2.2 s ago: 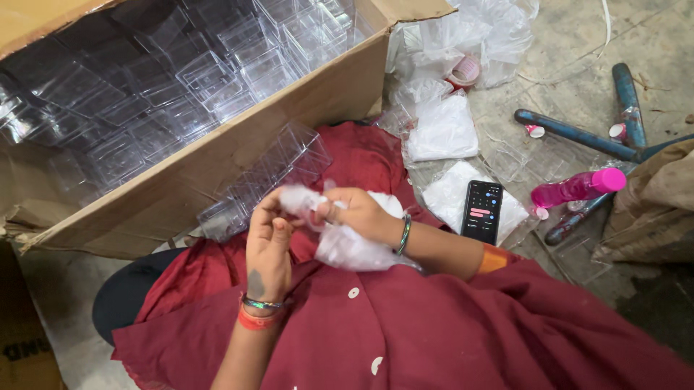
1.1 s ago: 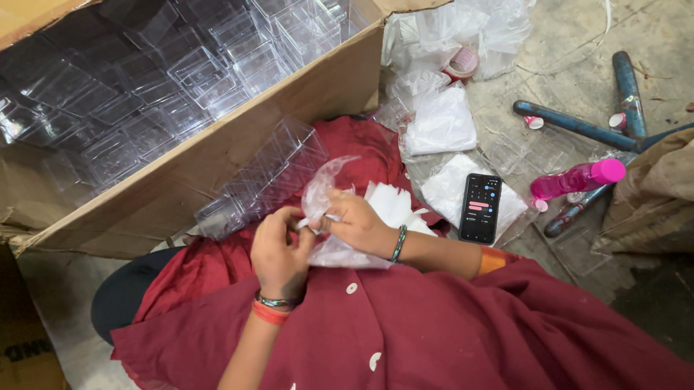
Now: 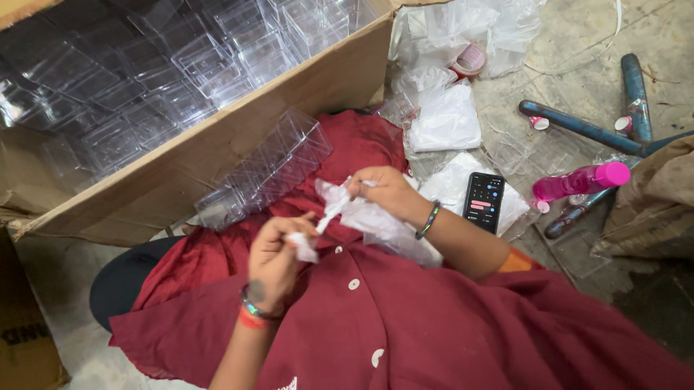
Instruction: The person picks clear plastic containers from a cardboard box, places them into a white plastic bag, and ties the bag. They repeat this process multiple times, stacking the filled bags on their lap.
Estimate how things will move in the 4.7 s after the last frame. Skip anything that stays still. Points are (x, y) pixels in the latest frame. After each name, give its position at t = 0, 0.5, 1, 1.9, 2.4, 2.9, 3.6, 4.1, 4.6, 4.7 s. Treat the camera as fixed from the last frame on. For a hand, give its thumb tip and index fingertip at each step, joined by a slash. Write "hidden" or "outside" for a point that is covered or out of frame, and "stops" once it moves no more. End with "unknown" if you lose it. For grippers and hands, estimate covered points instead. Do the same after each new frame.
bundle of white plastic bags: (385, 225) (511, 146) (344, 225) (343, 225) (340, 192) (334, 176) (373, 210) (401, 238) (432, 90) (412, 81)
torn strip of plastic: (334, 200) (505, 95) (494, 130) stops
clear plastic container: (305, 136) (305, 136) (305, 136) (305, 136) (305, 136) (322, 124) (364, 183) (362, 211) (423, 74) hidden
left hand: (302, 234)/(303, 230) (291, 228)/(257, 201) (338, 217)/(332, 203) (307, 205)/(308, 208) (283, 162)/(283, 155) (302, 126)/(293, 117) (331, 160)/(336, 160) (323, 172)/(332, 173) (291, 184)/(274, 166) (288, 183)/(268, 162)
right hand: (353, 193)/(350, 197) (542, 91)/(562, 94) (321, 196)/(322, 185) (333, 192)/(335, 194) (342, 150)/(347, 147) (334, 138)/(331, 108) (383, 174)/(372, 167) (386, 217)/(369, 210) (438, 48)/(442, 59) (422, 36)/(448, 31)

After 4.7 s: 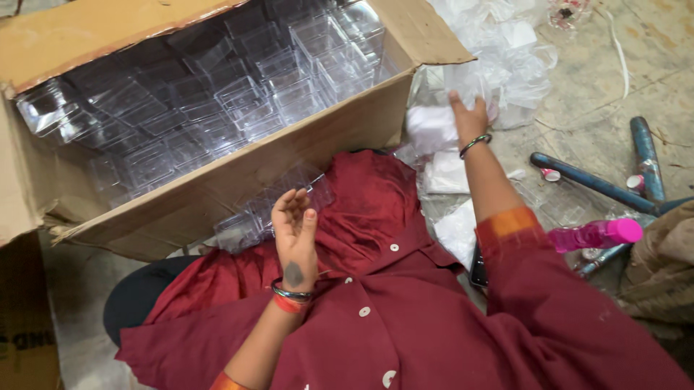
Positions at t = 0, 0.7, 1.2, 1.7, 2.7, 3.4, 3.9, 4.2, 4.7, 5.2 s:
bundle of white plastic bags: (432, 128) (349, 247) (356, 250) (347, 229) (361, 244) (360, 252) (373, 256) (390, 233) (382, 174) (343, 245)
clear plastic container: (311, 190) (311, 190) (311, 190) (311, 190) (361, 208) (360, 228) (353, 234) (387, 179) hidden hidden
left hand: (312, 212)/(295, 191) (328, 224)/(324, 222) (308, 215)/(322, 218) (300, 205)/(300, 200) (351, 191)/(357, 195) (356, 216)/(364, 211) (308, 202)/(319, 204) (303, 209)/(299, 195) (336, 226)/(306, 192) (324, 221)/(322, 219)
right hand: (443, 89)/(467, 86) (349, 214)/(344, 214) (378, 216)/(372, 227) (344, 186)/(347, 179) (378, 206)/(369, 187) (386, 214)/(379, 212) (387, 223)/(368, 225) (422, 174)/(402, 177) (389, 157)/(397, 156) (342, 209)/(337, 209)

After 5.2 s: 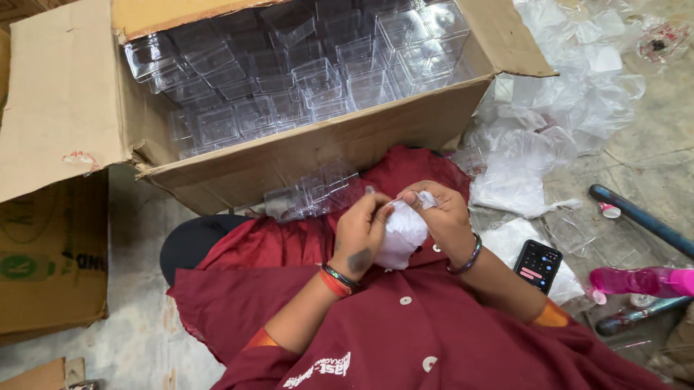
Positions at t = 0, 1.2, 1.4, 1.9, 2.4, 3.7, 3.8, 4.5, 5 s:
bundle of white plastic bags: (401, 233) (359, 211) (369, 221) (405, 248) (413, 260) (396, 238) (395, 237) (381, 239) (346, 221)
clear plastic container: (340, 182) (350, 179) (368, 189) (400, 221) (407, 232) hidden hidden hidden hidden
left hand: (389, 205)/(386, 203) (334, 172)/(332, 170) (350, 172)/(356, 167) (376, 199)/(384, 199) (365, 190)/(376, 193) (388, 217)/(383, 211) (385, 216)/(382, 214) (327, 193)/(341, 202) (315, 190)/(314, 189)
right hand: (406, 198)/(399, 198) (362, 175)/(359, 159) (386, 186)/(379, 165) (406, 203)/(399, 199) (432, 237)/(419, 238) (409, 210)/(397, 210) (405, 211)/(399, 211) (397, 215)/(395, 225) (347, 184)/(347, 179)

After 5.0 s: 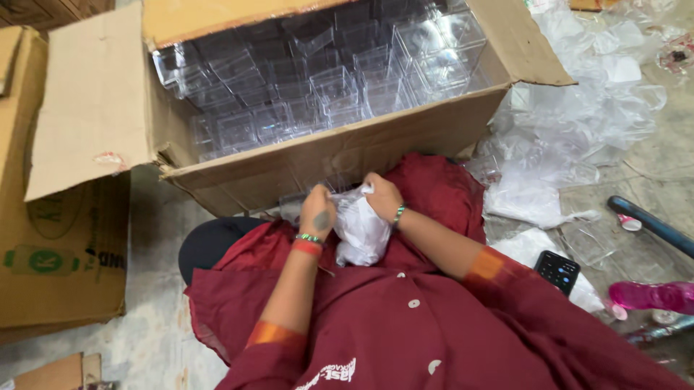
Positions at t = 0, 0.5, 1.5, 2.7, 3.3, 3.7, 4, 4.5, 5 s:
bundle of white plastic bags: (361, 227) (363, 232) (360, 233) (442, 269) (492, 161) (413, 232) (393, 239) (389, 240) (368, 245)
clear plastic container: (342, 193) (352, 197) (357, 199) (436, 227) hidden hidden hidden hidden hidden
left hand: (331, 196)/(330, 194) (338, 188)/(334, 184) (342, 179)/(346, 177) (391, 196)/(397, 196) (415, 209)/(403, 178) (403, 213)/(397, 209) (380, 207)/(378, 207) (369, 206)/(372, 212) (311, 204)/(318, 207)
right hand: (363, 190)/(363, 185) (347, 194)/(344, 173) (371, 189)/(363, 183) (447, 264)/(439, 259) (504, 147)/(506, 140) (425, 193)/(413, 182) (402, 206)/(396, 203) (405, 202)/(392, 206) (365, 210)/(358, 211)

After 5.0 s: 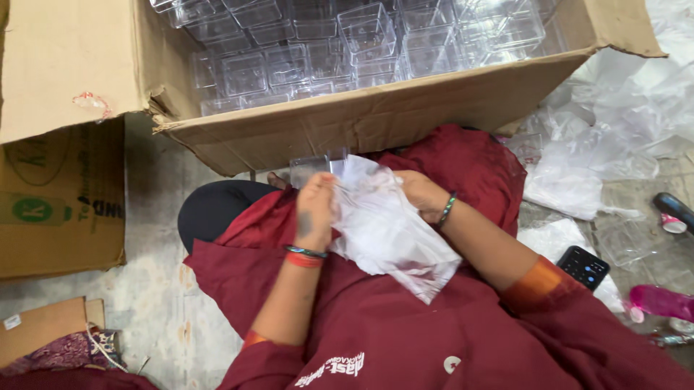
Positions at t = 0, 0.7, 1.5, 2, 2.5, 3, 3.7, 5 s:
bundle of white plastic bags: (385, 230) (364, 214) (362, 214) (374, 222) (431, 255) (614, 91) (432, 246) (387, 199)
clear plastic container: (333, 165) (333, 165) (360, 173) (334, 150) (431, 202) (622, 80) hidden hidden
clear plastic container: (307, 171) (307, 171) (307, 171) (307, 171) (307, 171) (324, 170) (416, 205) (342, 166)
left hand: (325, 178)/(332, 182) (321, 174)/(320, 171) (348, 160)/(352, 154) (315, 156)/(324, 156) (423, 254)/(435, 245) (329, 179)/(289, 163) (391, 194)/(412, 186) (334, 156)/(318, 166)
right hand: (386, 190)/(377, 190) (360, 178)/(365, 166) (377, 161)/(365, 150) (380, 156)/(367, 166) (453, 200)/(431, 206) outside/(666, 77) (447, 209)/(436, 197) (358, 152)/(361, 148)

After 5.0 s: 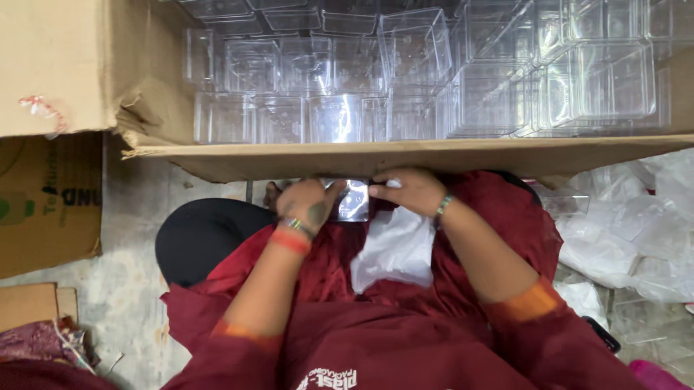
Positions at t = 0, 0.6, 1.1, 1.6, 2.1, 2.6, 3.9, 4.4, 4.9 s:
bundle of white plastic bags: (396, 249) (370, 247) (383, 241) (370, 239) (368, 234) (389, 252) (516, 311) (608, 204) (598, 258)
clear plastic container: (351, 200) (350, 187) (348, 189) (346, 190) (354, 189) (398, 224) (564, 241) hidden hidden
left hand: (344, 189)/(324, 191) (360, 199)/(355, 196) (314, 177)/(316, 175) (322, 171)/(317, 166) (317, 166)/(316, 157) (351, 199)/(357, 179) (609, 387)/(611, 315) unknown
right hand: (372, 190)/(376, 179) (382, 196)/(371, 192) (389, 189)/(372, 196) (372, 186)/(368, 175) (360, 188)/(355, 174) (405, 221)/(402, 204) (586, 261)/(550, 239) (678, 199)/(689, 202) (640, 263)/(667, 261)

